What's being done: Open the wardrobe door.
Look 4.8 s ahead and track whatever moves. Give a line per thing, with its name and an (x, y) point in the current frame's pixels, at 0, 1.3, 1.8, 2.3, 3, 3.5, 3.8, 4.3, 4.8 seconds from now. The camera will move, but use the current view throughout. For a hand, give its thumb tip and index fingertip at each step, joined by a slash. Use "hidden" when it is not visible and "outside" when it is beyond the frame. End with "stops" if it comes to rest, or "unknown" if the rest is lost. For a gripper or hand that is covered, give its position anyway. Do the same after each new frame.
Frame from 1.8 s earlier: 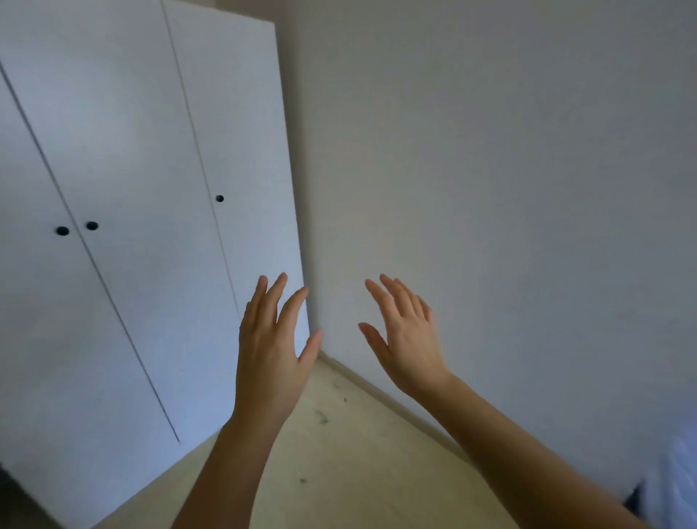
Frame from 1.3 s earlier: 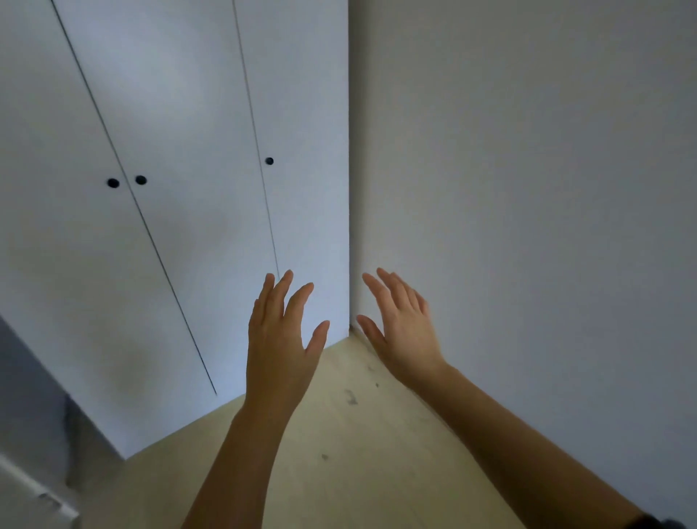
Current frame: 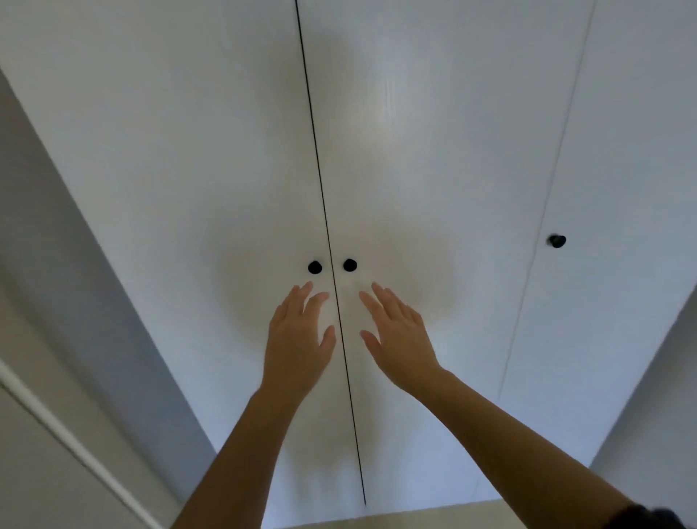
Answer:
white wardrobe door with black knob: (223, 229) (224, 273) (199, 285) (173, 314) (81, 333) (79, 334) (90, 334) (63, 358) (63, 358)
left hand: (329, 329)/(322, 297) (296, 316)/(296, 309) (282, 312)/(202, 264) (158, 393)/(64, 321) outside outside outside (104, 487)/(12, 470) (312, 346)/(291, 317)
right hand: (363, 327)/(363, 288) (306, 331)/(306, 336) (274, 386)/(275, 391) (170, 472)/(177, 469) outside outside outside (195, 464)/(210, 400) (357, 323)/(367, 291)

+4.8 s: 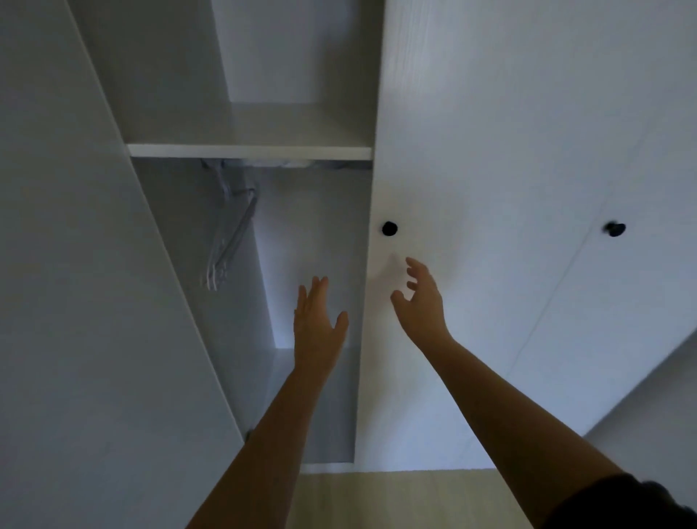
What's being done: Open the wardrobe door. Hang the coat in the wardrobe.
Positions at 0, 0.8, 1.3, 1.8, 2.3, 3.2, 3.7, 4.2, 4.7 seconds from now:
white wardrobe door with black knob: (481, 229) (491, 220) (508, 242) (590, 295) outside outside outside hidden hidden
left hand: (342, 311)/(322, 277) (370, 260)/(370, 261) (408, 328)/(392, 331) (580, 458)/(554, 457) outside outside unknown
right hand: (394, 292)/(407, 259) (384, 237)/(384, 230) (429, 291)/(431, 287) (601, 390)/(645, 397) outside outside unknown

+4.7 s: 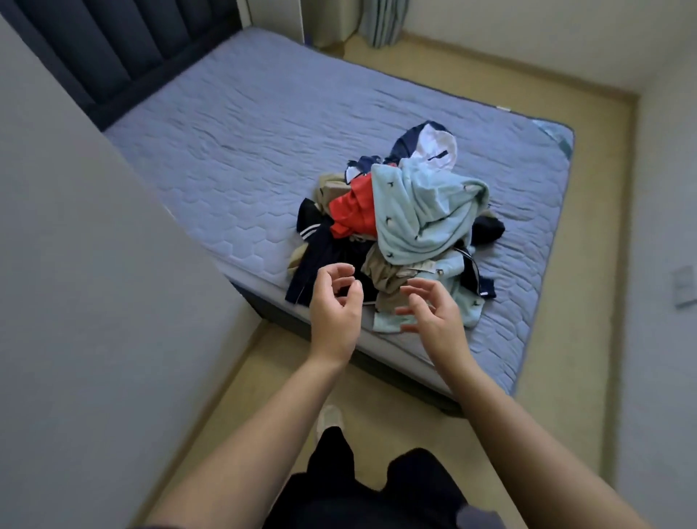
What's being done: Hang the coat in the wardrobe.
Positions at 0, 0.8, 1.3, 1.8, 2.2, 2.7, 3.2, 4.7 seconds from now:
light blue fleece pajama pants: (423, 209) (423, 209) (412, 203) (301, 137) (286, 205) (235, 179) stops
red garment: (353, 207) (353, 207) (353, 207) (353, 207) (353, 207) (353, 207) (363, 213) (241, 214)
khaki zip-up jacket: (387, 273) (387, 273) (387, 273) (387, 273) (387, 273) (387, 273) (387, 273) (395, 213)
left hand: (355, 281)/(354, 270) (405, 213)/(401, 188) (397, 182)/(403, 175) (283, 28)/(283, 30) (241, 123)/(240, 114) (362, 210)/(368, 191) (358, 210)/(357, 186) (315, 217)/(315, 212)
right hand: (412, 294)/(405, 284) (436, 221)/(440, 193) (405, 198)/(413, 178) (306, 77)/(296, 60) (290, 143)/(283, 132) (388, 211)/(404, 195) (372, 200)/(382, 191) (369, 212)/(381, 195)

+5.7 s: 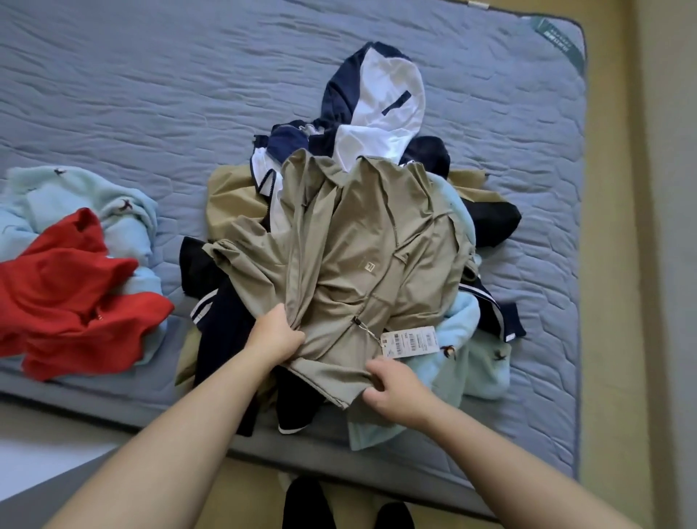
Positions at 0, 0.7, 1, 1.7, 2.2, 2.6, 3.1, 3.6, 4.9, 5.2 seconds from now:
khaki zip-up jacket: (348, 267) (481, 414) hidden hidden hidden hidden (447, 115) hidden (347, 265) (347, 265)
left hand: (298, 331)/(290, 325) (224, 430)/(245, 430) outside unknown
right hand: (363, 388)/(376, 388) outside unknown

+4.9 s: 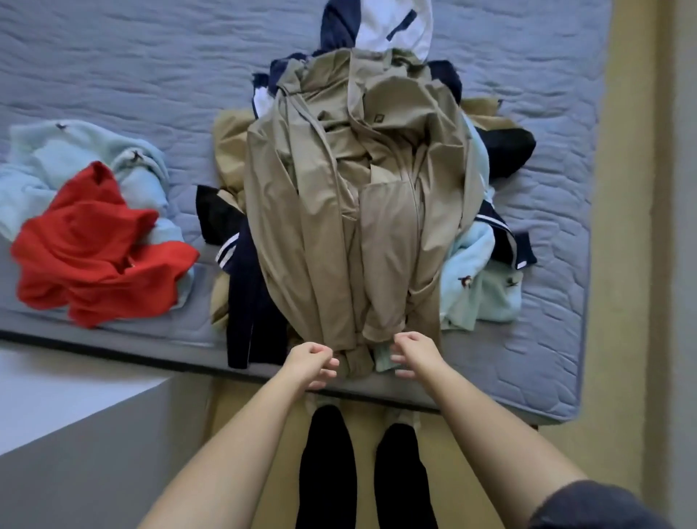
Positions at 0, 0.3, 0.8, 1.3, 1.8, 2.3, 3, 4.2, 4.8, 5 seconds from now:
khaki zip-up jacket: (359, 202) (359, 202) (363, 205) (369, 206) (369, 206) (371, 202) (379, 208) (369, 213) stops
left hand: (329, 352)/(333, 354) (353, 340)/(352, 348) (351, 336)/(348, 346) (358, 328)/(357, 331) (389, 325)/(394, 325) (420, 303)/(431, 304) (409, 305)/(420, 308) (389, 327)/(385, 324) stops
right hand: (397, 339)/(389, 340) (405, 319)/(400, 318) (420, 337)/(429, 317) (436, 330)/(436, 320) (429, 337)/(419, 338) (441, 339)/(431, 340) (440, 339)/(422, 332) (411, 351)/(408, 338) stops

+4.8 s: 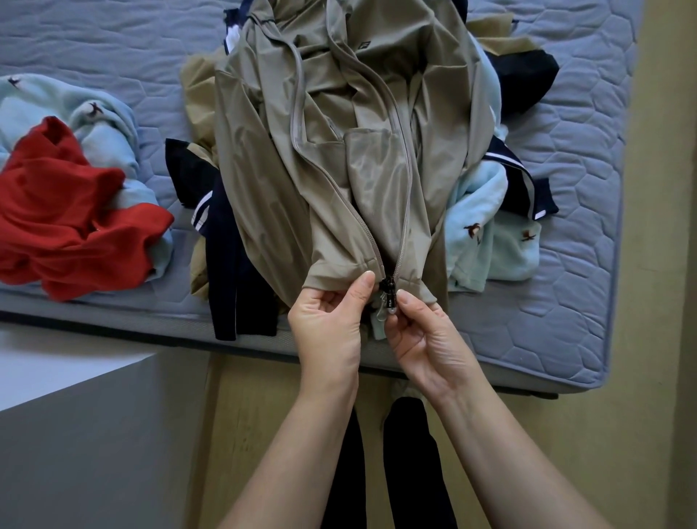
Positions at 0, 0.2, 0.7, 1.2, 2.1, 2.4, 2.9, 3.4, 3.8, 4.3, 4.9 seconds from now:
khaki zip-up jacket: (348, 142) (351, 143) (351, 146) (350, 147) (346, 142) (340, 141) (335, 147) (342, 137) (338, 138) (348, 133) (359, 137)
left hand: (370, 275)/(362, 266) (375, 277)/(368, 270) (373, 294)/(370, 289) (374, 289)/(359, 304) (365, 309)/(342, 326) (359, 306)/(344, 316) (337, 318)/(304, 328) (349, 300)/(334, 305) (374, 242)/(353, 249) (384, 221)/(363, 222) (389, 210)/(368, 217)
right hand: (398, 299)/(397, 290) (398, 296)/(397, 288) (392, 293)/(399, 288) (392, 290)/(402, 288) (378, 317)/(390, 331) (381, 295)/(385, 301) (392, 235)/(395, 246) (394, 201)/(395, 209) (385, 208)/(385, 218) (394, 169)/(395, 178) (406, 176)/(405, 186)

